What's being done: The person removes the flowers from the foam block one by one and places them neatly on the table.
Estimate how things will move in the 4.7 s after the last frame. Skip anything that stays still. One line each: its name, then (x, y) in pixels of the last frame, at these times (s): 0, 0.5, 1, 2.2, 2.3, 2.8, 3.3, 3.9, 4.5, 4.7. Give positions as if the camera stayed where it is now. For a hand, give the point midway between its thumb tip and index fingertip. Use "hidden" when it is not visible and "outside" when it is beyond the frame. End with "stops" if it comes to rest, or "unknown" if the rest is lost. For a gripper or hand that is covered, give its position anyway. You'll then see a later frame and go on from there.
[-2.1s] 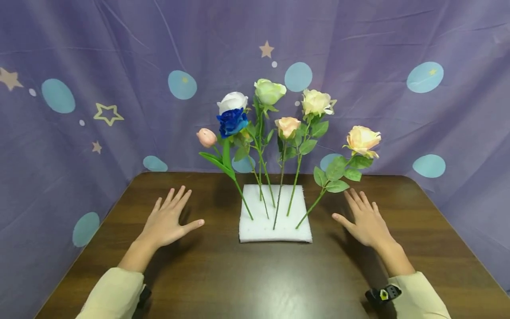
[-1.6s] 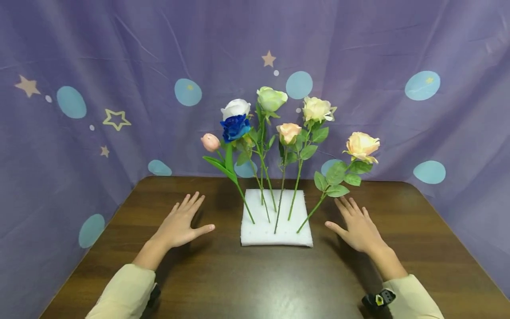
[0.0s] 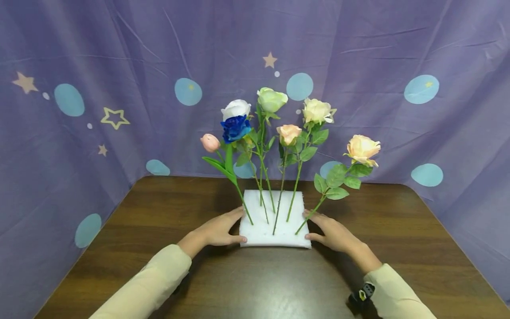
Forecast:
left hand: (241, 224) (245, 226) (246, 226) (249, 222) stops
right hand: (299, 225) (295, 228) (295, 227) (295, 227) (295, 227) (295, 228) (296, 226) (307, 213) (306, 208) (305, 207)

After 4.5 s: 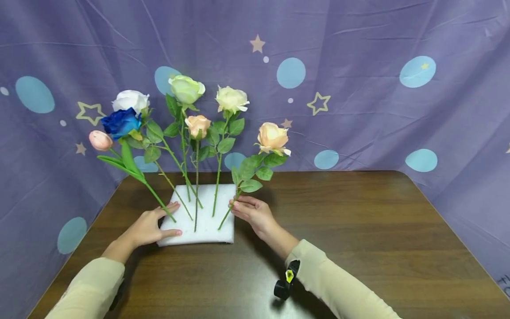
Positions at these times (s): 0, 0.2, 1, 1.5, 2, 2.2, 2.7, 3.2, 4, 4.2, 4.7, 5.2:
large peach rose with green leafy stem: (252, 169) (250, 170) (254, 163) (261, 175) (278, 190) (291, 194) (320, 195) (336, 194) (353, 194) (358, 196) (361, 201) (364, 203)
right hand: (228, 202) (226, 202) (232, 194) (249, 202) (272, 214) (284, 216) (314, 214) (331, 214) (352, 215) (353, 216) (361, 220) (364, 210)

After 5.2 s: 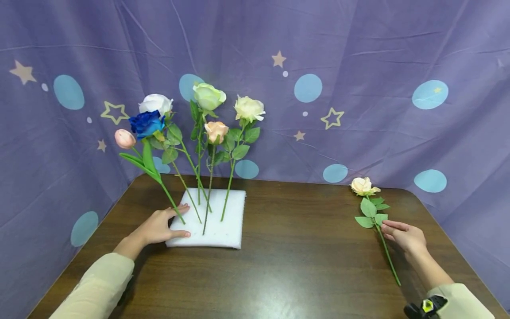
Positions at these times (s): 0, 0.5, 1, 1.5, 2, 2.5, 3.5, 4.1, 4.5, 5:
small peach rose with brownish stem: (212, 167) (212, 167) (212, 167) (212, 167) (212, 167) (212, 167) (226, 166) (249, 180) (261, 191) (280, 199)
right hand: (373, 225) (336, 210) (292, 202) (257, 200) (226, 197) (206, 196) (206, 199) (235, 205) (251, 212) (272, 220)

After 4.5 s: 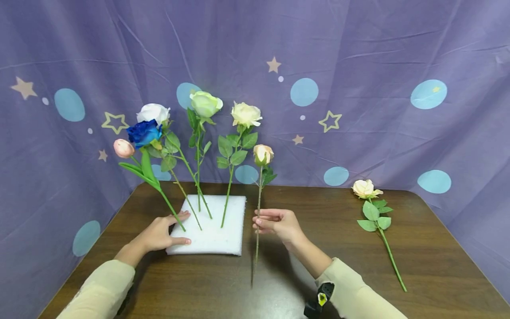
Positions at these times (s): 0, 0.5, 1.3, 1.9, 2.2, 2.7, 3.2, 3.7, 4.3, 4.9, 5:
small peach rose with brownish stem: (260, 197) (279, 204) (315, 216) (330, 222) (339, 222) (346, 218) (347, 217) (349, 218) (352, 218) stops
right hand: (250, 218) (272, 225) (310, 233) (323, 237) (332, 236) (338, 232) (341, 232) (349, 232) (351, 232) stops

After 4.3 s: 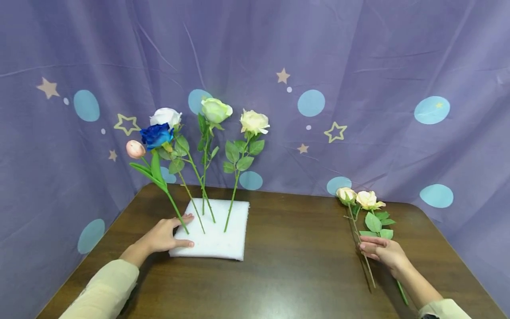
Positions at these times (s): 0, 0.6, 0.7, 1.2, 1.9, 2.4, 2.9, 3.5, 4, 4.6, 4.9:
right hand: (353, 243) (356, 245) (356, 245) (354, 240) (320, 224) (292, 217) (270, 207) (244, 203) (229, 198) stops

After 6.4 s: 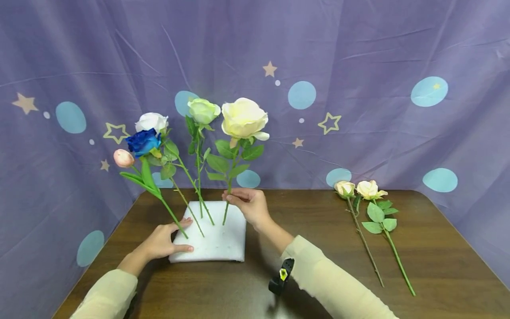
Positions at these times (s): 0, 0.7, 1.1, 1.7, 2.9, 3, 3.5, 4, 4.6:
pale yellow rose with green leafy stem: (234, 157) (258, 160) (269, 175) (277, 199) (310, 224) (315, 224) (326, 223) (335, 223) (337, 226)
right hand: (221, 196) (242, 200) (258, 209) (271, 226) (305, 245) (310, 246) (322, 246) (330, 244) (339, 241)

